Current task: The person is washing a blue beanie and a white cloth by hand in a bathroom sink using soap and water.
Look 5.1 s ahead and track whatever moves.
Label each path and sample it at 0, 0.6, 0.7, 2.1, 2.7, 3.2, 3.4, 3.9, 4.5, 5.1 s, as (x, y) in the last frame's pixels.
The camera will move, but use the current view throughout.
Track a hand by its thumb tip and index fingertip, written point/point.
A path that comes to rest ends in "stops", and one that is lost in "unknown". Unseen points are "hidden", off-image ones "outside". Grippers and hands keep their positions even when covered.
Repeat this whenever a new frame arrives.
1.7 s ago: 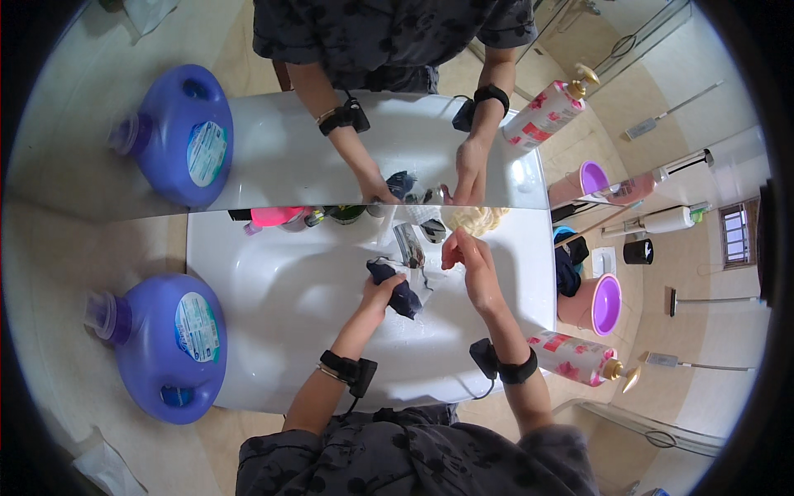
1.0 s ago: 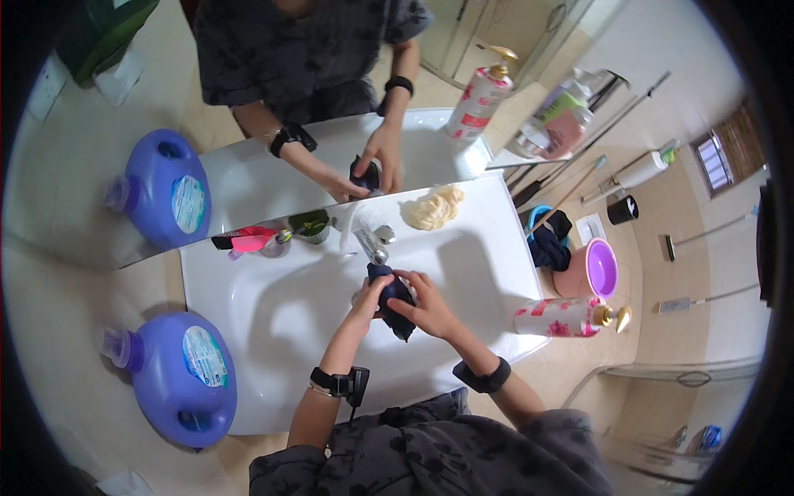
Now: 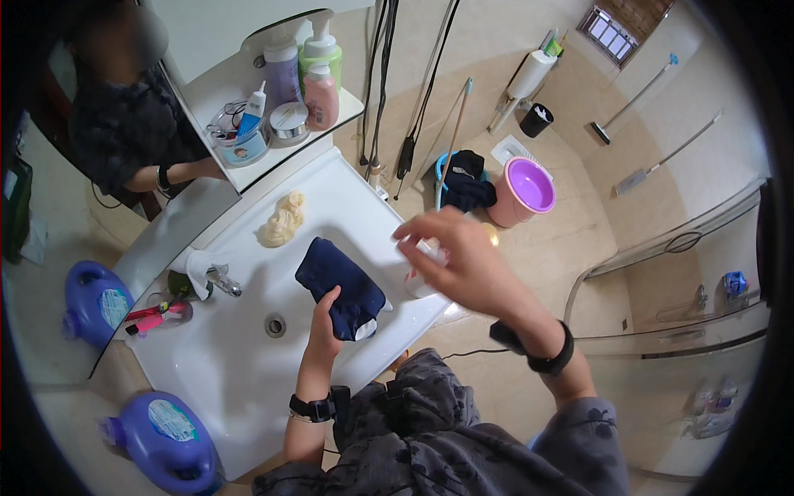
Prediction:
navy blue beanie with white cloth: (340, 288) (366, 259) (361, 258) (366, 274) (289, 349) (284, 334) (298, 332) (287, 320) (280, 307) (274, 315)
left hand: (340, 289)/(349, 278) (369, 265)/(366, 250) (369, 263)/(365, 249) (363, 279)/(366, 267) (286, 351)/(270, 333) (277, 323)/(285, 325) (289, 314)/(297, 321) (282, 318)/(280, 313) (262, 302)/(270, 299) (261, 309)/(269, 304)
right hand: (410, 251)/(410, 242) (441, 191)/(447, 210) (433, 208)/(439, 220) (450, 199)/(453, 202) (283, 327)/(286, 325) (276, 326)/(287, 336) (289, 307)/(297, 316) (223, 263)/(238, 287) (210, 262)/(231, 283) (239, 267)/(252, 285)

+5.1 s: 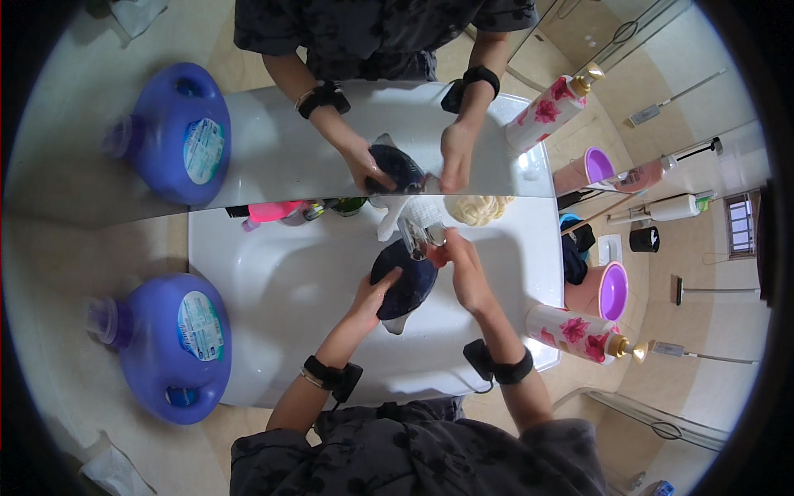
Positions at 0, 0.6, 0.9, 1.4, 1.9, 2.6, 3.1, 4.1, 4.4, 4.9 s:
navy blue beanie with white cloth: (403, 281) (398, 302) (406, 298) (399, 298) (409, 300) (405, 267) (406, 269) (396, 281) (396, 277) (404, 290)
left hand: (398, 270)/(400, 264) (393, 273)/(399, 289) (399, 275)/(400, 280) (400, 269)/(403, 285) (400, 296)/(403, 294) (395, 272)/(398, 264) (400, 268)/(399, 260) (369, 262)/(394, 263) (371, 255)/(386, 257) (392, 273)/(408, 277)
right hand: (444, 233)/(436, 256) (400, 284)/(399, 300) (418, 265)/(413, 277) (401, 287)/(404, 303) (445, 264)/(435, 277) (437, 208)/(416, 225) (452, 199)/(420, 220) (409, 260)/(399, 258) (406, 264)/(413, 255) (405, 262)/(409, 256)

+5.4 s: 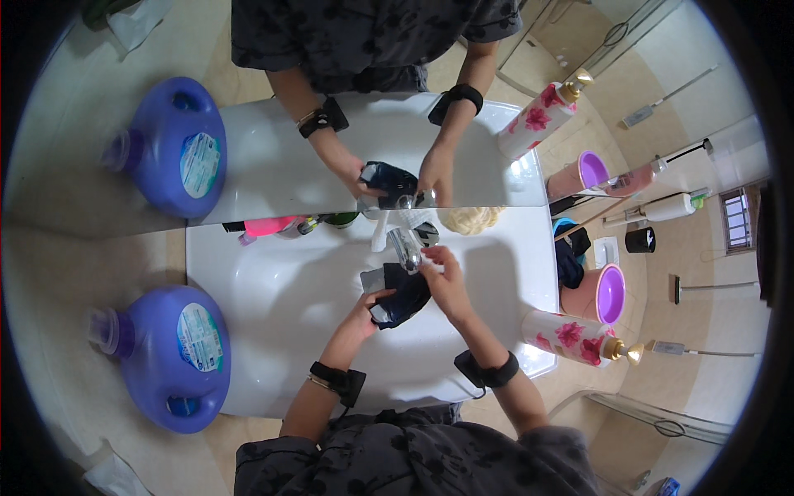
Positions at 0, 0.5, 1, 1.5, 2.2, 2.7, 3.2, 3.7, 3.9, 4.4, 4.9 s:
navy blue beanie with white cloth: (398, 294) (416, 291) (396, 300) (430, 314) (561, 337) (564, 344) (560, 342) (492, 365) (430, 350) (389, 326) (394, 310)
left hand: (387, 290)/(400, 288) (414, 284)/(405, 270) (395, 292)/(388, 282) (432, 308)/(422, 293) (564, 351)/(546, 314) (568, 362)/(558, 324) (563, 359)/(550, 324) (480, 368)/(475, 335) (416, 345)/(416, 325) (381, 302)/(392, 315) (381, 294)/(377, 300)
right hand: (420, 261)/(426, 254) (437, 233)/(433, 254) (440, 262)/(430, 279) (580, 341)/(575, 341) (615, 329)/(624, 338) (618, 333)/(625, 340) (614, 332)/(621, 337) (518, 363)/(536, 330) (457, 338)/(463, 303) (393, 306)/(388, 318) (400, 294)/(413, 290)

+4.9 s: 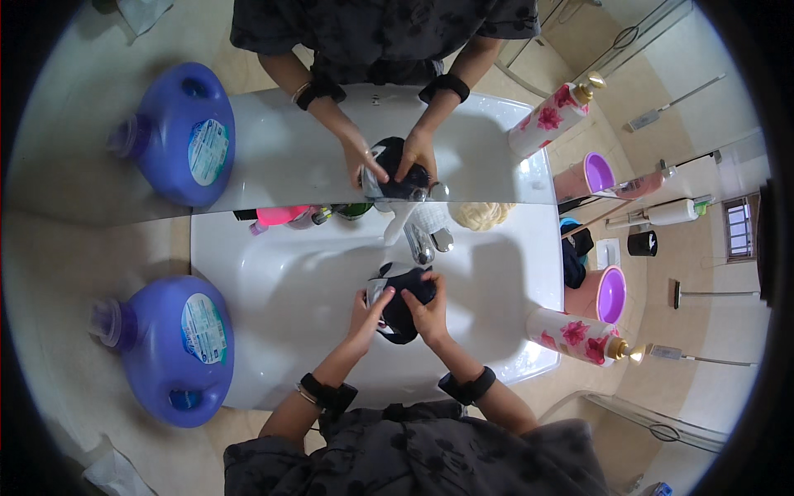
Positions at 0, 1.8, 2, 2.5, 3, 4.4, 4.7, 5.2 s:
navy blue beanie with white cloth: (401, 304) (401, 321) (402, 320) (397, 311) (396, 307) (406, 329) (405, 317) (388, 317)
left hand: (387, 287)/(382, 293) (398, 286)/(402, 291) (394, 284)/(404, 291) (392, 274)/(395, 281) (389, 275)/(391, 280) (408, 287)/(418, 296) (386, 286)/(405, 294) (385, 284)/(392, 290)
right hand: (407, 288)/(420, 283) (404, 293)/(407, 296) (411, 293)/(411, 279) (408, 278)/(405, 294) (412, 288)/(416, 283) (419, 297)/(412, 288) (418, 273)/(421, 272) (390, 297)/(396, 305)

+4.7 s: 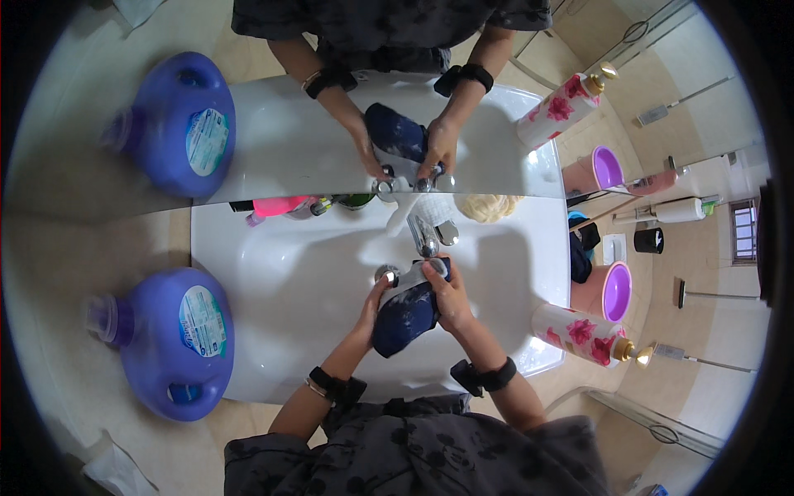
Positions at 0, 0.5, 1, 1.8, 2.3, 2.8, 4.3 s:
navy blue beanie with white cloth: (407, 310) (390, 310) (408, 298) (395, 304) (394, 300) (398, 287) (406, 291)
left hand: (389, 278)/(408, 286) (387, 276)/(395, 282) (379, 275)/(401, 269) (384, 267)/(402, 282) (361, 267)/(386, 273) (380, 254)/(403, 269) (385, 273)/(403, 277)
right hand: (421, 265)/(424, 264) (391, 290)/(398, 298) (432, 270)/(446, 268) (389, 296)/(387, 301) (414, 278)/(398, 277) (401, 277)/(397, 289) (425, 288)/(447, 259)

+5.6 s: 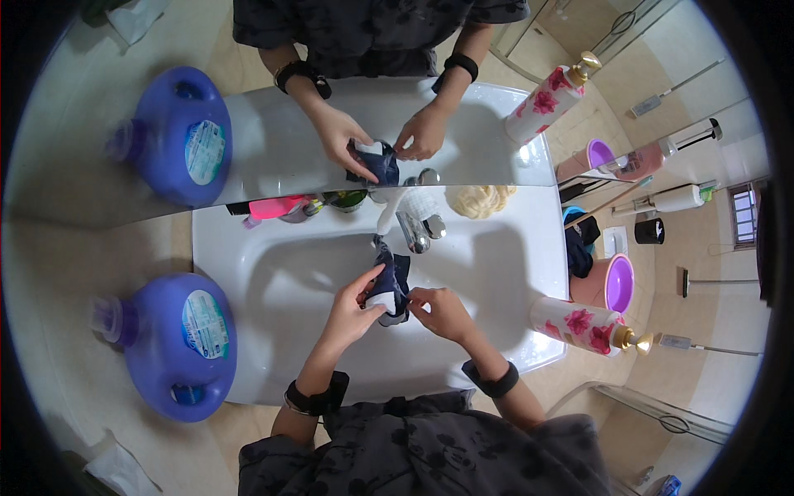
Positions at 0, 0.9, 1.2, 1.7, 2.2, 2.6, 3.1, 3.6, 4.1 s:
navy blue beanie with white cloth: (388, 285) (388, 282) (403, 282) (392, 291) (399, 304) (413, 293) (408, 303) (411, 290) (400, 301)
left hand: (383, 307)/(381, 266) (370, 306)/(365, 276) (384, 306)/(375, 294) (383, 306)/(393, 283) (378, 296)/(384, 285) (397, 276)/(391, 268) (403, 276)/(409, 279) (412, 278)/(401, 268) (390, 261)/(400, 276)
right hand: (412, 307)/(414, 301) (438, 284)/(432, 284) (455, 282)/(450, 286) (417, 339)/(414, 316) (403, 327)/(390, 298) (418, 281)/(426, 261) (416, 275)/(413, 288) (413, 280)/(418, 285) (395, 291)/(401, 304)

